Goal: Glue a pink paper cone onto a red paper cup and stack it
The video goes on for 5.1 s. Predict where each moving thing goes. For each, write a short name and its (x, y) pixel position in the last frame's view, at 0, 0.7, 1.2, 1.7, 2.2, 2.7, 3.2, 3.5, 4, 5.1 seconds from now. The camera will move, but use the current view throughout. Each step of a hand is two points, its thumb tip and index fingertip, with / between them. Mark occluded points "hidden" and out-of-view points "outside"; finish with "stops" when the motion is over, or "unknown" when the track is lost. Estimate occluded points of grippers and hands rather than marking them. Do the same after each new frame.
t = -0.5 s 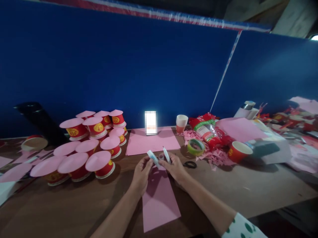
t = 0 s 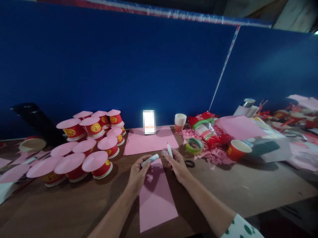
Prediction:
white marker pen: (170, 151) (167, 154) (163, 155) (168, 151) (190, 147) (182, 169) (197, 169) (197, 164) (198, 150) (197, 142)
light blue glue stick: (150, 160) (151, 161) (151, 162) (155, 155) (184, 146) (185, 148) (185, 148) (185, 148) (185, 148) hidden
green tape roll: (194, 146) (194, 146) (194, 146) (194, 146) (194, 146) (194, 146) (194, 146) (194, 146) (194, 146) (181, 144)
narrow pink paper sheet: (157, 196) (157, 196) (157, 196) (157, 196) (157, 196) (156, 191) (156, 188) (157, 185) (161, 183) (162, 184)
left hand: (150, 159)/(151, 156) (153, 162)/(151, 158) (153, 163)/(153, 159) (152, 161)/(146, 150) (148, 162)/(148, 155) (161, 175)/(159, 174) (164, 179)/(163, 174) (166, 186)/(165, 172) (169, 187)/(165, 168) (164, 181)/(166, 174)
right hand: (165, 153)/(164, 151) (163, 157)/(160, 152) (161, 159)/(158, 154) (165, 154)/(165, 155) (189, 151)/(189, 146) (181, 172)/(182, 168) (197, 172)/(195, 169) (194, 167)/(194, 163) (198, 152)/(194, 144) (189, 147)/(189, 148)

